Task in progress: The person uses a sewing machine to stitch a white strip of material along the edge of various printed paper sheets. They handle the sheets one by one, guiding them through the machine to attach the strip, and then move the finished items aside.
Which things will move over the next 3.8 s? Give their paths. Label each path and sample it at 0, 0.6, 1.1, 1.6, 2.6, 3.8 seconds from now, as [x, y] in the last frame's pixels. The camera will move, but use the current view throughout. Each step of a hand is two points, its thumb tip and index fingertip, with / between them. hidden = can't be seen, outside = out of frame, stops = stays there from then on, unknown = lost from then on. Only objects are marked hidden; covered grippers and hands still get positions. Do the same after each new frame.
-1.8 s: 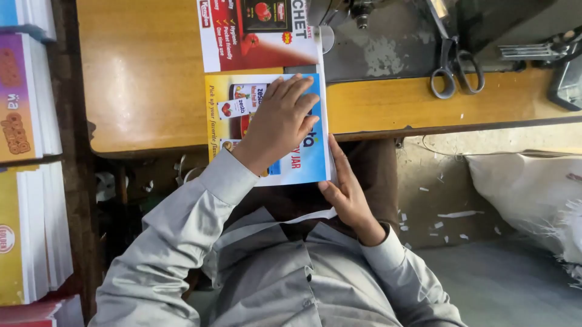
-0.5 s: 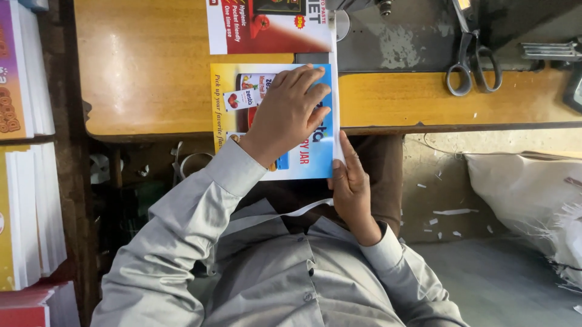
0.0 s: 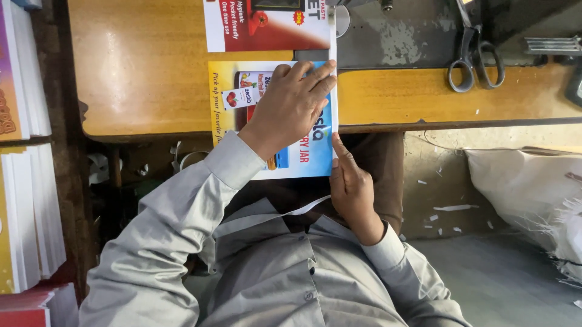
blue and yellow Zesta sheet: [271, 120] [269, 112] [270, 93] [276, 84] [273, 82] [268, 52]
red and white sachet sheet: [266, 13] [266, 13] outside outside outside hidden
long white strip: [335, 127] [334, 121] [335, 104] [342, 104] [336, 140] [333, 117]
left hand: [327, 98]/[334, 79] [337, 108]/[331, 75] [337, 85]/[330, 52] [348, 73]/[339, 43] [343, 78]/[332, 63] [334, 88]/[328, 61]
right hand: [336, 163]/[336, 139] [335, 158]/[337, 130] [338, 137]/[337, 109] [342, 130]/[343, 101] [336, 159]/[343, 130] [339, 138]/[334, 112]

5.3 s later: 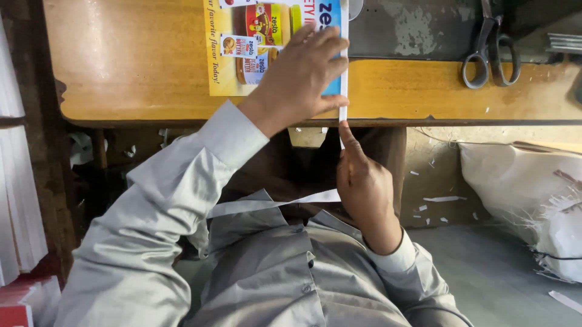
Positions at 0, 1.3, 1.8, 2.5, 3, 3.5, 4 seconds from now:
blue and yellow Zesta sheet: [275, 32] outside outside outside stops
long white strip: [343, 118] [345, 67] [342, 50] [343, 99] [343, 111] [341, 102] [341, 114]
left hand: [347, 104]/[344, 66] [339, 63]/[334, 47] [332, 29]/[333, 24] [343, 58]/[339, 54] [355, 126]/[348, 99] [42, 65]/outside outside
right hand: [346, 157]/[344, 124] [350, 93]/[345, 67] [350, 76]/[341, 48] [349, 132]/[346, 109] [340, 148]/[337, 132] [342, 152]/[342, 130] [340, 159]/[341, 135]

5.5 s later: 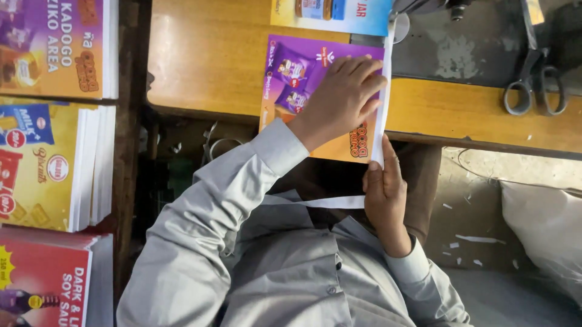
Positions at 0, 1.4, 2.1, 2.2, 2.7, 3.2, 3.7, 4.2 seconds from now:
purple and orange Kadogo sheet: [323, 100] [323, 76] [328, 35] [328, 28] [330, 16] [330, 20] [329, 12] outside
long white strip: [379, 141] [378, 127] [382, 100] [384, 89] [386, 95] [381, 112] [379, 112] [385, 81]
left hand: [379, 100]/[383, 85] [386, 94]/[384, 66] [379, 93]/[375, 87] [380, 86]/[376, 81] [380, 74]/[384, 63] [378, 86]/[389, 76] [370, 92]/[383, 86] [378, 61]/[381, 55]
right hand: [375, 164]/[385, 137] [375, 158]/[380, 130] [388, 123]/[383, 101] [388, 115]/[384, 94] [387, 111]/[388, 91] [378, 147]/[381, 122] [381, 144]/[381, 120] [388, 107]/[386, 88]

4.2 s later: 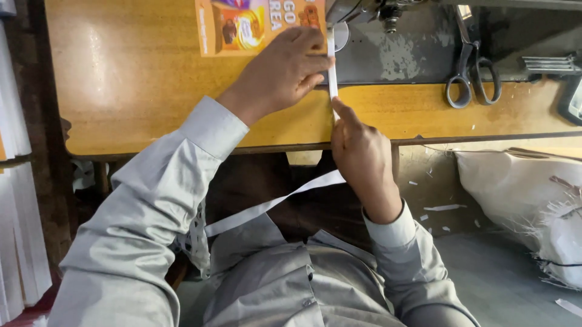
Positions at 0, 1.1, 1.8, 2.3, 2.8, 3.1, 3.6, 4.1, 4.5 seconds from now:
purple and orange Kadogo sheet: [261, 11] outside stops
long white strip: [334, 95] [337, 121] [334, 121] [341, 136] stops
left hand: [323, 75]/[325, 70] [327, 91]/[344, 80] [329, 90]/[331, 85] [348, 122]/[338, 89] [346, 127]/[340, 108] [345, 126]/[339, 109] [342, 121]/[339, 108] stops
right hand: [340, 122]/[335, 102] [346, 157]/[343, 131] [340, 160]/[338, 135] [336, 169]/[336, 145] [344, 171]/[345, 149] stops

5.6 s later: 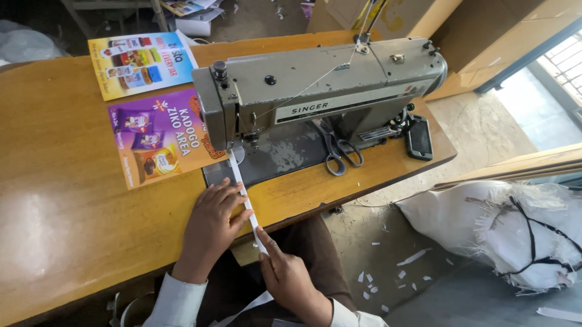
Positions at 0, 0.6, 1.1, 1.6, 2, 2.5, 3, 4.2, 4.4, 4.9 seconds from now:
long white strip: [255, 224] [254, 225] [254, 225] [254, 225] [255, 228] [253, 225] [254, 228] [244, 206] [248, 218] [256, 229]
left hand: [250, 213]/[245, 201] [253, 215]/[245, 201] [253, 216]/[245, 202] [254, 216]/[245, 201] [253, 216]/[245, 202] [251, 216]/[243, 203] [253, 217]/[242, 205] [247, 230]/[248, 223] [245, 247]/[249, 233] outside

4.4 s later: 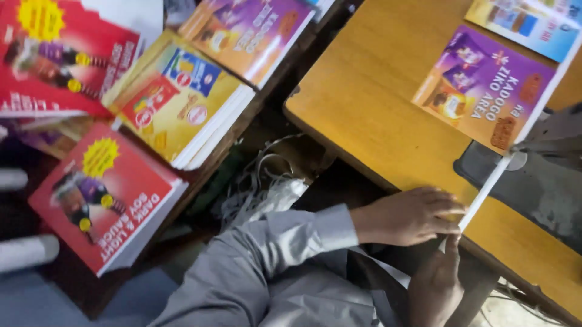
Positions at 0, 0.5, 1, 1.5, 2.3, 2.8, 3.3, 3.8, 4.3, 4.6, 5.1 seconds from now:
yellow biscuit advert sheet: [173, 98] [173, 98] [173, 98] [172, 98] [317, 96] [411, 172] [420, 179] [418, 178] [418, 177] [417, 175] [428, 160]
long white strip: [466, 221] [458, 234] [461, 232] [456, 232] [455, 234] [474, 212] [461, 246] [462, 244] [462, 237] [460, 236] [470, 228]
left hand: [437, 235]/[458, 232] [218, 133]/[205, 109] [201, 149]/[191, 127] [197, 147]/[193, 132] [328, 131]/[335, 130] [462, 231]/[454, 225] [458, 238]/[465, 225] [468, 214]/[484, 201] [473, 207]/[496, 199] [470, 225]/[482, 203] [479, 209]/[490, 191]
right hand: [441, 255]/[454, 236] [433, 263]/[451, 243] [438, 261]/[452, 244] [435, 264]/[450, 244] [435, 261]/[452, 242] [443, 266]/[447, 246] [454, 266]/[460, 245] [450, 266]/[466, 245] [439, 265]/[458, 244] [439, 266]/[458, 246] [449, 257]/[471, 237]

